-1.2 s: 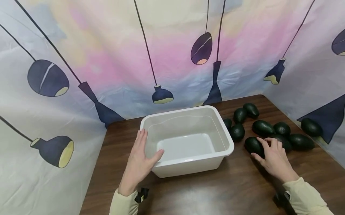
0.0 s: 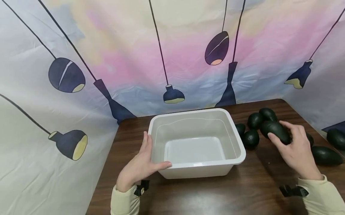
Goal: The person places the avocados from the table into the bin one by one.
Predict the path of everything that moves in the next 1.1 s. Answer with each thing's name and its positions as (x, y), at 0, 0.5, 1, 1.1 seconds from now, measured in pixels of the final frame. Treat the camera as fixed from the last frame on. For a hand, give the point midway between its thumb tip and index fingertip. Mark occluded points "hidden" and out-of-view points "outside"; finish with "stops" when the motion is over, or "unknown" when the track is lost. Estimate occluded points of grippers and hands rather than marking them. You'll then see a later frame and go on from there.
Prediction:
dark green avocado: (275, 132) (265, 110) (250, 114) (251, 114)
right hand: (272, 129) (263, 105) (247, 109) (247, 109)

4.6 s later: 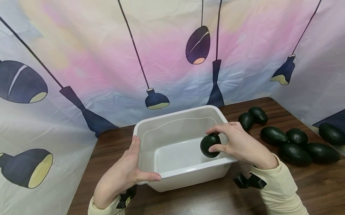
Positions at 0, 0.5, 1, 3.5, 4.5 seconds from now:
dark green avocado: (211, 146) (204, 141) stops
left hand: (143, 152) (143, 154) (143, 153) (136, 151) (139, 151)
right hand: (204, 143) (203, 139) (220, 118) unknown

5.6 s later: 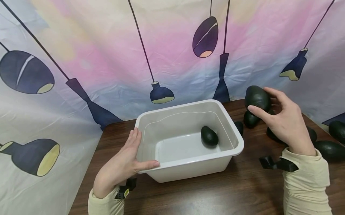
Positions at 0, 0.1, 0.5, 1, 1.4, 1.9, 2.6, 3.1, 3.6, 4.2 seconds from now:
dark green avocado: (258, 100) (256, 100) (247, 103) (232, 113) (227, 118) (222, 123) (219, 132) (217, 135) (216, 135) (219, 137)
right hand: (254, 98) (251, 98) (243, 102) (228, 112) (222, 116) (218, 122) (213, 127) (209, 131) stops

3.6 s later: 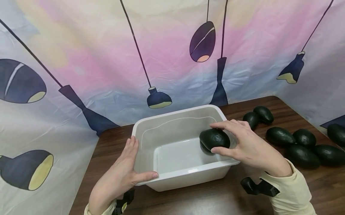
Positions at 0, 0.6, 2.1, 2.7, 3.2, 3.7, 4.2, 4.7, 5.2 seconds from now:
dark green avocado: (215, 140) (218, 142) (211, 162) stops
dark green avocado: (239, 134) (239, 134) (239, 134) (239, 134) (238, 132) (237, 132) (237, 132) (237, 129) (244, 120)
right hand: (207, 139) (206, 141) (252, 107) (236, 116) (227, 129) (228, 132) (227, 132) (229, 128) (236, 116)

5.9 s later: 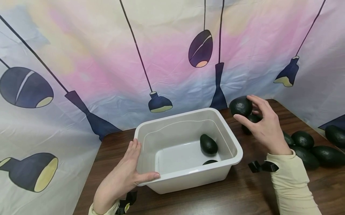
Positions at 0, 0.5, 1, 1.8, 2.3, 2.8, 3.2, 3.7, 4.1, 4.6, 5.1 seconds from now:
dark green avocado: (241, 107) (235, 109) (228, 114) (222, 118) (218, 122) (217, 123) (217, 123) (216, 125) (214, 140) (215, 149) (215, 149)
right hand: (238, 107) (232, 110) (225, 114) (219, 120) (215, 124) unknown

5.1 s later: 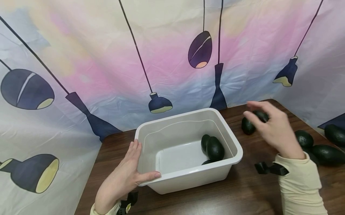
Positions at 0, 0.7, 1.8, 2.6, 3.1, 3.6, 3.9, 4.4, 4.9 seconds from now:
dark green avocado: (279, 138) (279, 138) (277, 138) (275, 135) (270, 127) (264, 117) (262, 112) (263, 108) (264, 105)
right hand: (242, 109) (271, 120) (268, 133) (268, 131) (264, 119) (263, 109) (263, 105) (266, 102) (267, 99)

